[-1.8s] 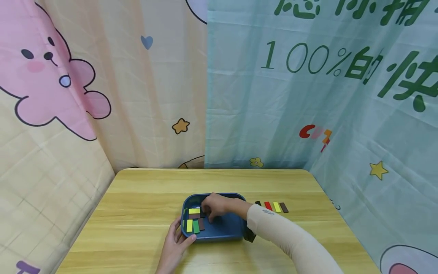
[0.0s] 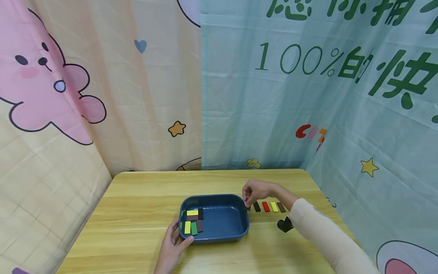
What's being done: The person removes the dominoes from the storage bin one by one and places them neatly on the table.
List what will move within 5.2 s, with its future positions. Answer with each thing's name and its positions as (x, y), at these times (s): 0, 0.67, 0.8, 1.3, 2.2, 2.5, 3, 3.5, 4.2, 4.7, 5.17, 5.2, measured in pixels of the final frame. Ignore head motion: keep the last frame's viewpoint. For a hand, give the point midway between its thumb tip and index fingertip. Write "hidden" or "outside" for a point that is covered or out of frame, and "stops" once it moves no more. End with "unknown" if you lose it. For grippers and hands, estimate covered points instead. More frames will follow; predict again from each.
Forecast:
brown domino: (248, 207) (264, 225) (263, 224) (261, 222) stops
right hand: (245, 205) (261, 223) (260, 223) (257, 221) (257, 215) (252, 208) (240, 202) (224, 205) (201, 209) (197, 215) stops

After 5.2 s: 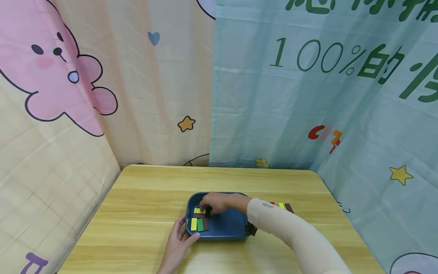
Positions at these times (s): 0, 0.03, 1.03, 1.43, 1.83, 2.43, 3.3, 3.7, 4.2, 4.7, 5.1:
black domino: (208, 212) (208, 212) (212, 217) (220, 211) (229, 207) (243, 203) (261, 203) (266, 206) (275, 212) (280, 221) (279, 223)
right hand: (204, 215) (204, 216) (212, 221) (219, 215) (229, 209) (241, 203) (258, 204) (266, 207) (272, 210) (278, 219) (277, 222)

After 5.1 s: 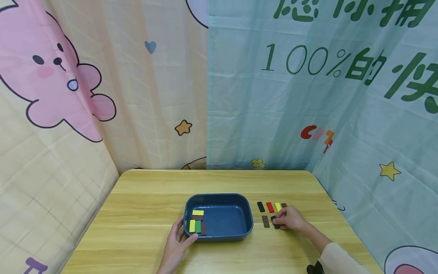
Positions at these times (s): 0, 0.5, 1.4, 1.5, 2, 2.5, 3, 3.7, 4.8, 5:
right hand: (274, 222) (275, 223) (266, 208) (264, 207) (254, 204) (242, 202) (230, 204) (212, 208) (201, 226) (201, 228)

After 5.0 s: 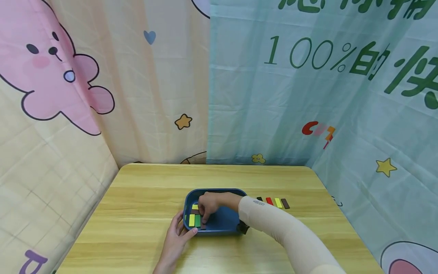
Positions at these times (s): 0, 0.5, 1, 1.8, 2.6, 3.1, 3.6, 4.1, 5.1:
brown domino: (203, 225) (202, 223) (203, 223) (216, 206) (243, 199) (259, 202) (272, 211) (281, 214) (284, 218)
right hand: (201, 222) (201, 223) (200, 220) (211, 202) (240, 196) (257, 200) (269, 207) (280, 210) (284, 217)

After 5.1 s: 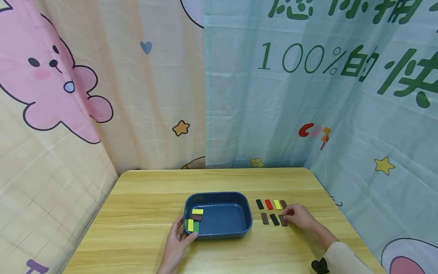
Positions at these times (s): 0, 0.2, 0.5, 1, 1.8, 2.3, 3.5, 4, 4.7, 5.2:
right hand: (283, 219) (283, 218) (283, 216) (279, 208) (260, 201) (241, 202) (207, 212) (199, 213) (199, 217) (202, 214)

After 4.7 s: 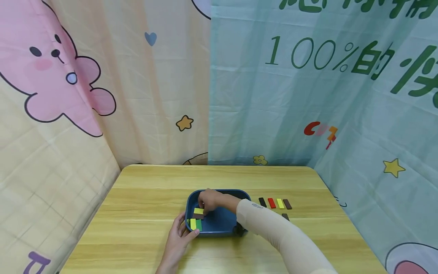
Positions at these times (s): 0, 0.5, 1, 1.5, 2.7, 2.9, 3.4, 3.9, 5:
yellow domino: (198, 211) (202, 206) (214, 202) (229, 198) (273, 202) (281, 207) (294, 220) stops
right hand: (201, 214) (204, 211) (215, 207) (230, 204) (274, 209) (281, 212) (296, 224) (297, 225) (263, 205)

